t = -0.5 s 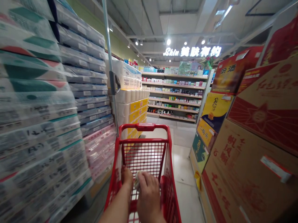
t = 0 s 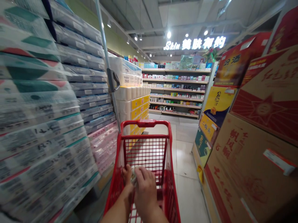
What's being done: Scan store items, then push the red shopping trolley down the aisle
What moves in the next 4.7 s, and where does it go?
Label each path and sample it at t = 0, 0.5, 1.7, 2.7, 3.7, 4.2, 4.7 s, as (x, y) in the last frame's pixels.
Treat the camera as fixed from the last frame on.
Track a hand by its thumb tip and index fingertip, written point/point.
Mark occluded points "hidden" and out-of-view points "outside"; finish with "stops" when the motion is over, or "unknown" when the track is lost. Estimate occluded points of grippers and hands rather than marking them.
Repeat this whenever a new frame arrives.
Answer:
red shopping trolley: (143, 173) hidden (141, 186) (140, 188) (137, 187) stops
crumpled whitish cloth: (134, 178) (145, 188) (150, 144) (147, 148) (148, 146) (154, 146) (154, 146)
right hand: (139, 183)/(134, 169) (152, 187)/(148, 172) (150, 146)/(150, 141) (149, 151)/(145, 147) (147, 150)/(143, 147) (155, 147)/(154, 142) (155, 147)/(153, 143)

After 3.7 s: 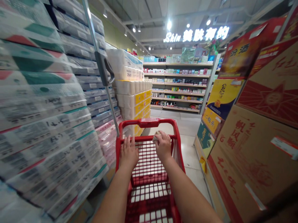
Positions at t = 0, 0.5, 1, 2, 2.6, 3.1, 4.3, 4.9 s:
crumpled whitish cloth: (156, 138) (162, 137) (161, 137) (157, 138) (153, 138) (149, 138) (144, 150) (145, 148)
right hand: (155, 141)/(151, 138) (163, 138)/(161, 134) (162, 138)/(160, 134) (157, 141)/(155, 134) (154, 143)/(151, 135) (150, 146)/(144, 141) (147, 153)/(141, 154) (147, 152)/(143, 151)

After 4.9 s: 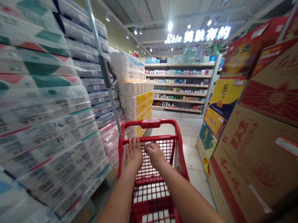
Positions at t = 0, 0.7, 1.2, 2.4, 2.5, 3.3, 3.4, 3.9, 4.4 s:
crumpled whitish cloth: (147, 149) (148, 148) (144, 149) (145, 152) (146, 150) (150, 147) (151, 145) (152, 150) (157, 146)
right hand: (150, 152)/(145, 151) (151, 152)/(147, 152) (148, 155)/(142, 152) (148, 157)/(144, 156) (149, 156)/(145, 155) (155, 154)/(150, 152) (157, 153)/(151, 150) (156, 156)/(152, 154) (161, 151)/(157, 150)

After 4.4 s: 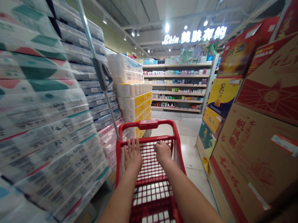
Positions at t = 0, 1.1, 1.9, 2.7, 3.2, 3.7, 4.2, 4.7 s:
crumpled whitish cloth: (156, 147) (159, 147) (161, 144) (160, 144) (158, 142) (158, 142) (161, 139) (154, 141)
right hand: (159, 152)/(156, 150) (163, 148)/(160, 148) (165, 145)/(162, 145) (161, 145)/(159, 145) (160, 143)/(157, 137) (161, 143)/(157, 138) (162, 142)/(159, 135) (158, 144)/(154, 136)

